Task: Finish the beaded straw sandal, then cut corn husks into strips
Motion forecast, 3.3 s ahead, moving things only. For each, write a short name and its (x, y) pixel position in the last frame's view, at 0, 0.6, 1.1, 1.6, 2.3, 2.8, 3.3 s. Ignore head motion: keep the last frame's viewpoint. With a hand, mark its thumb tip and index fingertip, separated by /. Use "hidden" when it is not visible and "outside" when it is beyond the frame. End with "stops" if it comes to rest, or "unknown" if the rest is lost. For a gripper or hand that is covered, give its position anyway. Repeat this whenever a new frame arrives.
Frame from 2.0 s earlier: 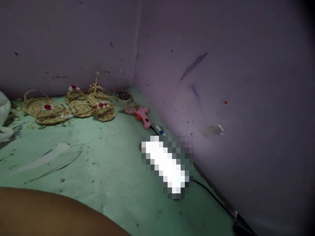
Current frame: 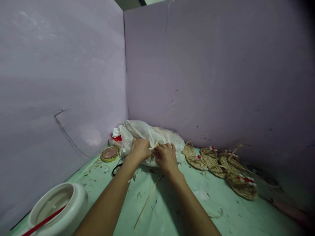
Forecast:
left hand: (150, 150)/(149, 150) (124, 136)/(124, 135) (162, 147)/(164, 137) (130, 133)/(132, 127) (149, 141)/(155, 140) (149, 171)/(153, 172) (147, 155)/(149, 156)
right hand: (157, 152)/(154, 151) (185, 142)/(184, 141) (183, 140)/(182, 133) (164, 156)/(161, 146) (160, 144)/(156, 143) (167, 142)/(162, 131) (162, 145)/(157, 146)

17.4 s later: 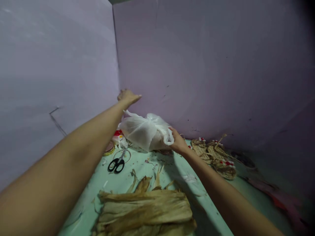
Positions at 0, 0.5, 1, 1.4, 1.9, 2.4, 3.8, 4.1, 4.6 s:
bundle of dried corn husks: (145, 211) (145, 211) (145, 211) (139, 217) (134, 187) (125, 222) stops
black-handled scissors: (118, 163) (118, 163) (118, 163) (118, 163) (119, 164) (120, 164) (131, 181) (126, 176) (116, 167)
thin dark husk scrap: hidden hidden hidden hidden hidden hidden hidden (170, 172) (236, 149)

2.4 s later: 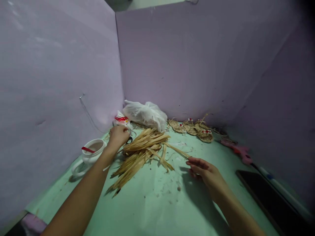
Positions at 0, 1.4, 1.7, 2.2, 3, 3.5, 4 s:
black-handled scissors: (129, 140) (141, 144) (137, 141) (131, 133) (159, 138) (148, 135) (167, 171)
thin dark husk scrap: hidden hidden (167, 130) (192, 94) hidden hidden hidden
single pale corn husk strip: hidden hidden hidden hidden (170, 146) (182, 143) (206, 153)
left hand: (130, 136)/(130, 133) (146, 145)/(142, 137) (143, 142)/(138, 135) (138, 135)/(131, 126) (169, 133)/(167, 134) (150, 129)/(150, 132) (177, 169)/(172, 164)
right hand: (189, 166)/(189, 160) (160, 143)/(159, 143) (173, 121)/(175, 124) (204, 86)/(202, 87) (176, 147)/(178, 148) (187, 147)/(187, 152) (207, 148)/(207, 150)

